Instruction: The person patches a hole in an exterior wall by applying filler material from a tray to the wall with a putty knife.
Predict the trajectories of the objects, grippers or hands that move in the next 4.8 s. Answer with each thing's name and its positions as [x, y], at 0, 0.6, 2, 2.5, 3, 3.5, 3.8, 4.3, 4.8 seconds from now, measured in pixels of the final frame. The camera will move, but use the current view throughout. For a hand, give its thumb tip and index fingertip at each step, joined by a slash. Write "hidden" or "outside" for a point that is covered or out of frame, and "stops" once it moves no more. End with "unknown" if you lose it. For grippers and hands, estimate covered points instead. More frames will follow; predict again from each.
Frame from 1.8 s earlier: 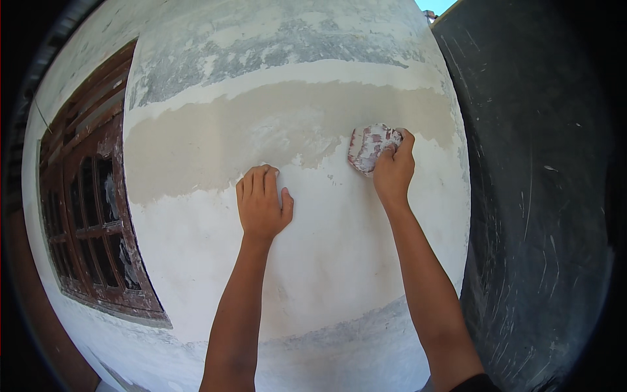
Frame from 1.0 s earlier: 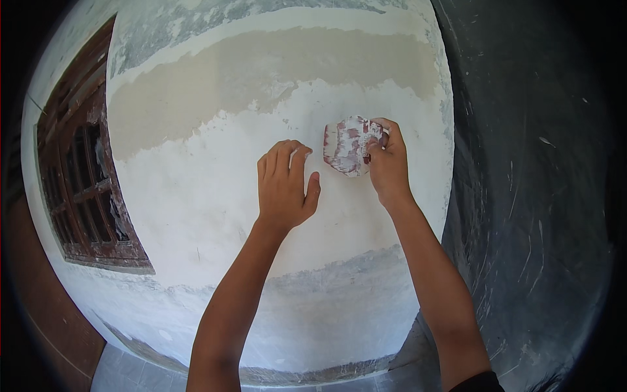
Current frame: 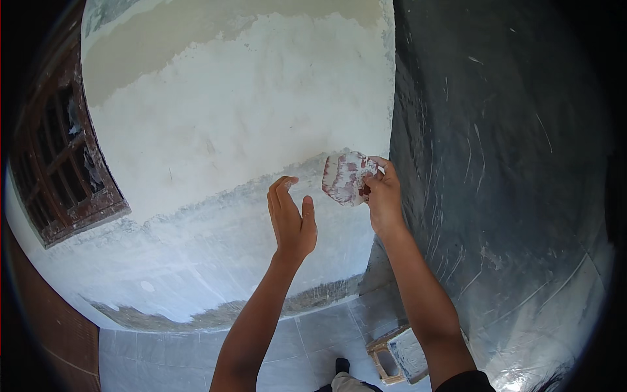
filler-covered red putty knife: [347, 177] [383, 264] [418, 354] [413, 348] [412, 348] [410, 349] [409, 350] [408, 354] [407, 346]
left hand: [308, 194]/[295, 179] [361, 276]/[349, 266] [391, 369]/[381, 359] [392, 361]/[380, 355] stops
right hand: [366, 178]/[367, 160] [397, 262]/[397, 249] [426, 352]/[427, 345] [421, 346]/[421, 338] [420, 345]/[421, 338] [418, 345]/[419, 338] [417, 346]/[418, 340] [417, 350]/[418, 344] [416, 341]/[416, 334]

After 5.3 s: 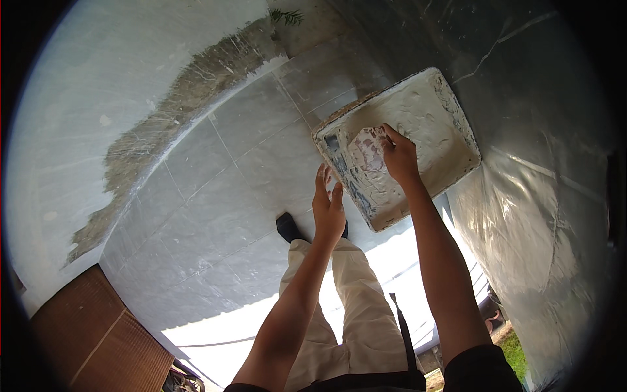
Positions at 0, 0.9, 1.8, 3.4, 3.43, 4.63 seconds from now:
right hand: [383, 141]/[384, 125] [384, 145]/[386, 130] [380, 156]/[383, 143] unknown

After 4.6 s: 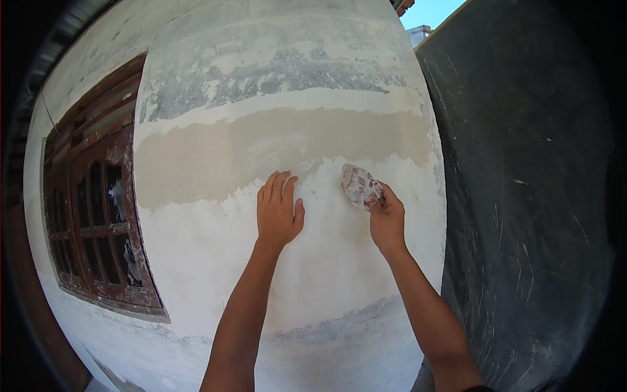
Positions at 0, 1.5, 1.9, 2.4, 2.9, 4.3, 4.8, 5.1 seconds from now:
filler-covered red putty knife: [361, 187] [361, 170] [333, 151] [331, 149] [357, 131] [356, 153] [329, 164] [321, 164]
left hand: [296, 202]/[293, 180] [307, 188]/[302, 167] stops
right hand: [370, 200]/[367, 184] [374, 174]/[367, 143] [341, 146]/[335, 123] [343, 140]/[343, 116] [353, 135]/[352, 112] [359, 150]/[359, 127] [346, 153]/[346, 130] [333, 157]/[336, 133]

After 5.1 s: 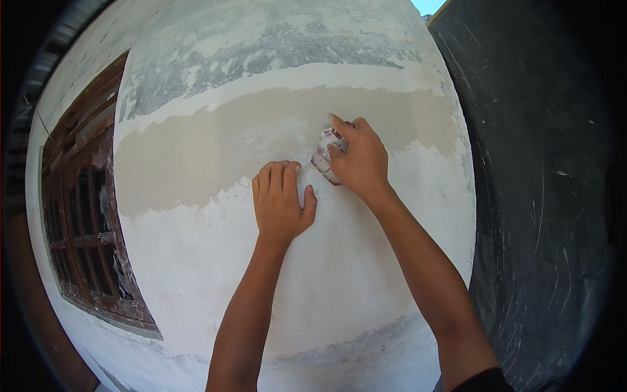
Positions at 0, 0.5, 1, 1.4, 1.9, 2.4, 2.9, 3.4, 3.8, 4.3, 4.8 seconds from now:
filler-covered red putty knife: [327, 154] [349, 134] [355, 137] [349, 137] [331, 154] [330, 155] [336, 154] [337, 153] [335, 155] [337, 152] [345, 145]
right hand: [342, 144]/[344, 114] [355, 134]/[362, 106] [355, 137]/[361, 109] [353, 133]/[362, 105] [342, 147]/[350, 119] [341, 147]/[349, 119] [345, 149]/[350, 120] [343, 148]/[348, 119] [345, 149]/[354, 120] [347, 147]/[355, 119] [351, 141]/[359, 114]

